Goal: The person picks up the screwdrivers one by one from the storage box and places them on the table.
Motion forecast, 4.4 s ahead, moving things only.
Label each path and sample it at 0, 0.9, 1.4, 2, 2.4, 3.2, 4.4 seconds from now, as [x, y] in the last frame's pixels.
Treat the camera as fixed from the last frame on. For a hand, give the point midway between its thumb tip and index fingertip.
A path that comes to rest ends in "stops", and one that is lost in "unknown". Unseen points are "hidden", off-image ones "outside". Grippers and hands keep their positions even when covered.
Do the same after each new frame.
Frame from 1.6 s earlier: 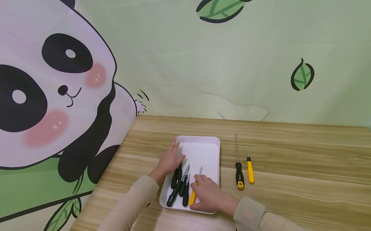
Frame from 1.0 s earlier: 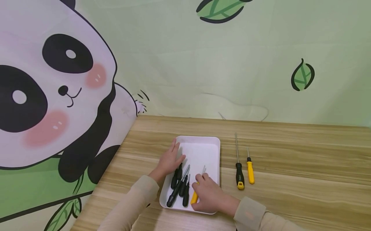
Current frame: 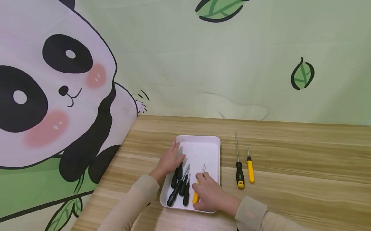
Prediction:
yellow-handled screwdriver: [197, 189] [198, 184] [200, 183] [207, 177] [212, 174] [225, 170] [243, 168]
right hand: [191, 190] [190, 187] [192, 186] [199, 182] [204, 179] [216, 174] [233, 171]

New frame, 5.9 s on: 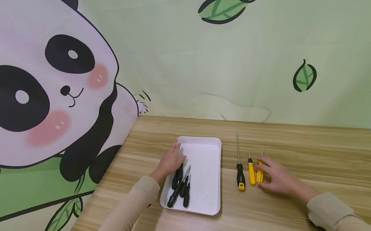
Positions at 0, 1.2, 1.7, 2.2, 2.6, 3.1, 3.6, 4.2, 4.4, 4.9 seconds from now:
right hand: [249, 171] [248, 173] [248, 173] [246, 169] [242, 166] [238, 167] [231, 169] [222, 168] [219, 169] [209, 174]

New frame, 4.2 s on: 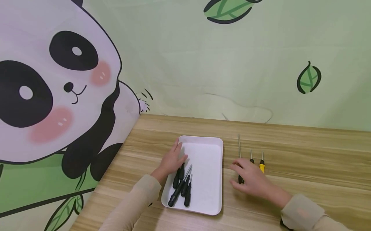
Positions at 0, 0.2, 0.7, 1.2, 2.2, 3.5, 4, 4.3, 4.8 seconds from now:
right hand: [224, 169] [221, 170] [211, 174] [207, 178] [194, 179] [186, 185] [185, 185] [184, 186] [182, 189]

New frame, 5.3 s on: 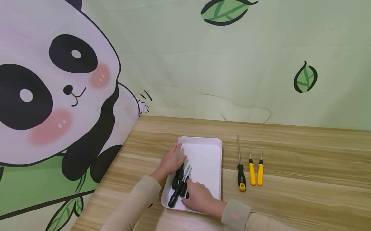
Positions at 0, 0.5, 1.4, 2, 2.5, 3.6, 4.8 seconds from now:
small black screwdriver: [188, 192] [191, 190] [196, 181] [198, 174] [202, 168] [214, 162] [232, 159]
right hand: [183, 188] [186, 183] [193, 176] [195, 170] [199, 165] [210, 160] [226, 157]

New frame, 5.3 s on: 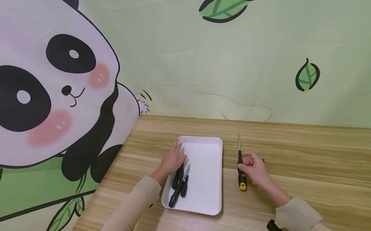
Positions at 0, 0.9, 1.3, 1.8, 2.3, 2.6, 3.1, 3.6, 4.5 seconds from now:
small black screwdriver: [240, 159] [254, 158] [258, 159] [265, 161] [268, 164] [268, 166] [269, 167] stops
right hand: [234, 157] [246, 156] [250, 157] [256, 159] [259, 162] [260, 163] [261, 164] stops

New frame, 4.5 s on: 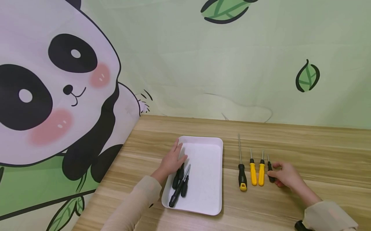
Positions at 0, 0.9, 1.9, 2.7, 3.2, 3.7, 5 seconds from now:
right hand: [262, 166] [264, 162] [249, 159] [237, 159] [229, 159] [220, 161] [199, 166]

